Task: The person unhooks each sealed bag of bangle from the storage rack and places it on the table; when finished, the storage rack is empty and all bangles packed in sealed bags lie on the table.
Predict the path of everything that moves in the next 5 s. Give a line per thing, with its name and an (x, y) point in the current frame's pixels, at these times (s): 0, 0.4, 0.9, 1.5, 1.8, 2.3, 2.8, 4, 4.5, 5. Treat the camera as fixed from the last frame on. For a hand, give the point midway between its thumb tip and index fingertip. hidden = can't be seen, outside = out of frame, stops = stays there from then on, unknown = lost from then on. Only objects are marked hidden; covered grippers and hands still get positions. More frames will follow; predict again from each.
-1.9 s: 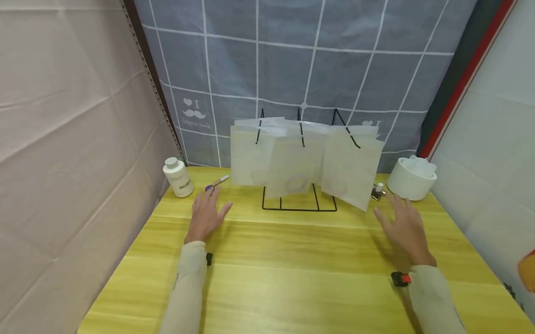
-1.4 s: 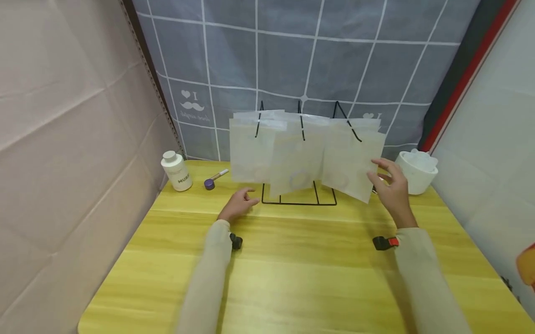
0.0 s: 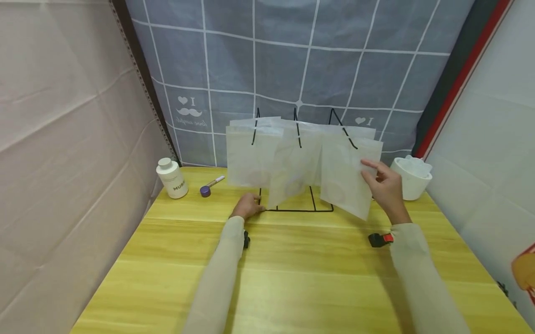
sealed bag with pink bangle: (349, 175) (353, 182) (363, 191) (430, 264) (436, 265) (435, 265) (435, 265) (442, 256) stops
sealed bag with pale bangle: (351, 134) (351, 134) (351, 134) (351, 134) (351, 134) (351, 134) (351, 134) (340, 157) (344, 162) (353, 169)
right hand: (364, 166) (370, 172) (381, 184) (441, 238) (445, 247) (443, 249) (444, 241) (354, 152) (359, 159) (366, 171)

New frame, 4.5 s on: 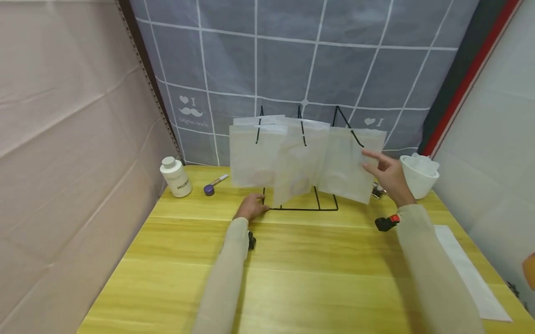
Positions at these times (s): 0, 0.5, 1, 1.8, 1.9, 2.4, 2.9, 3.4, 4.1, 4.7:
sealed bag with pale bangle: (350, 164) (359, 172) (372, 181) (390, 256) (389, 258) (387, 257) (388, 257) (382, 263) stops
right hand: (365, 157) (373, 170) (387, 179) (400, 239) (398, 242) (394, 247) (396, 246) (374, 212) (321, 159) (316, 160)

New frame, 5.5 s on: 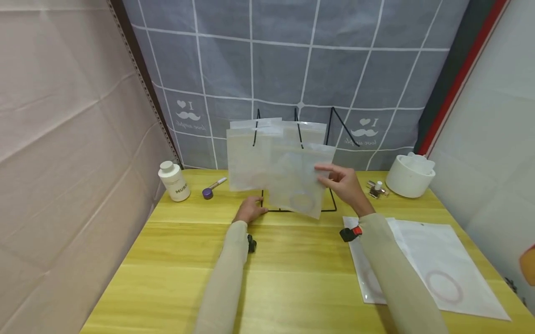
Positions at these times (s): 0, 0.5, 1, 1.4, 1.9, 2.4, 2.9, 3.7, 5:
sealed bag with blue-gray bangle: (299, 179) (306, 183) (318, 223) (332, 255) (330, 255) (330, 257) stops
sealed bag with dark brown bangle: (304, 135) (304, 135) (304, 135) (304, 135) (304, 135) (304, 135) (304, 135) (304, 135) (301, 171)
right hand: (318, 173) (322, 179) (340, 209) (342, 234) (341, 238) (343, 240) (340, 210) (316, 151) (318, 163)

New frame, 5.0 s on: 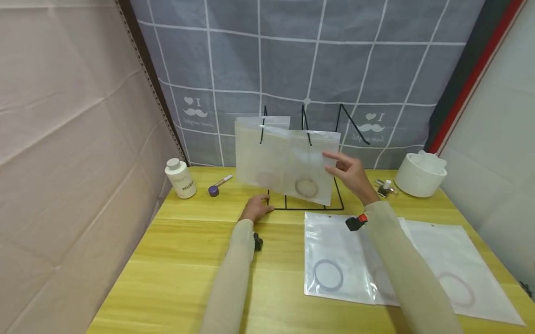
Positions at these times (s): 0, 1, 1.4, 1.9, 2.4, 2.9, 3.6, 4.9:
sealed bag with dark brown bangle: (310, 167) (319, 217) (298, 257) (287, 251) stops
left hand: (272, 203) (271, 203) (271, 203) (271, 202) (271, 202) (271, 203) (271, 202) (242, 148)
right hand: (326, 160) (333, 203) (309, 235) (301, 234) (305, 229) (346, 201) (341, 204) (341, 207)

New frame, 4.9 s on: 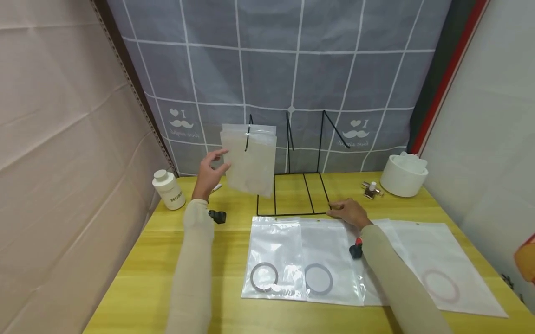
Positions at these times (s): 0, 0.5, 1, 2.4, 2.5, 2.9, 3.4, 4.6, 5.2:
sealed bag with light pink bangle: (248, 163) (248, 167) (247, 173) (225, 231) (223, 238) (222, 255) (222, 257) (226, 261) (226, 261)
left hand: (228, 156) (231, 156) (232, 160) (207, 214) (208, 221) (211, 233) (211, 236) (233, 187) (233, 147)

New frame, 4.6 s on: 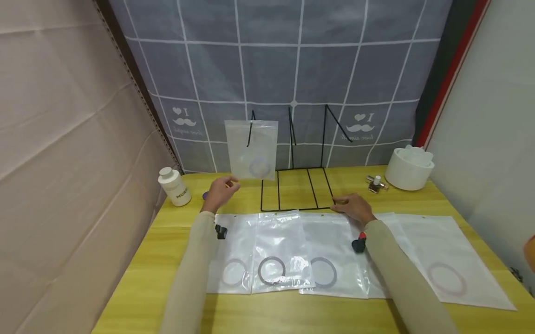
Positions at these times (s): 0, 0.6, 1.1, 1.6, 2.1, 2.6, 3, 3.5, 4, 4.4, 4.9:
sealed bag with lavender bangle: (252, 150) (252, 150) (256, 154) (253, 162) (249, 172) (243, 180) (229, 191) (182, 239) (185, 256) stops
left hand: (237, 184) (236, 143) (240, 144) (237, 150) (232, 160) (226, 166) (209, 177) (164, 222) (175, 235) stops

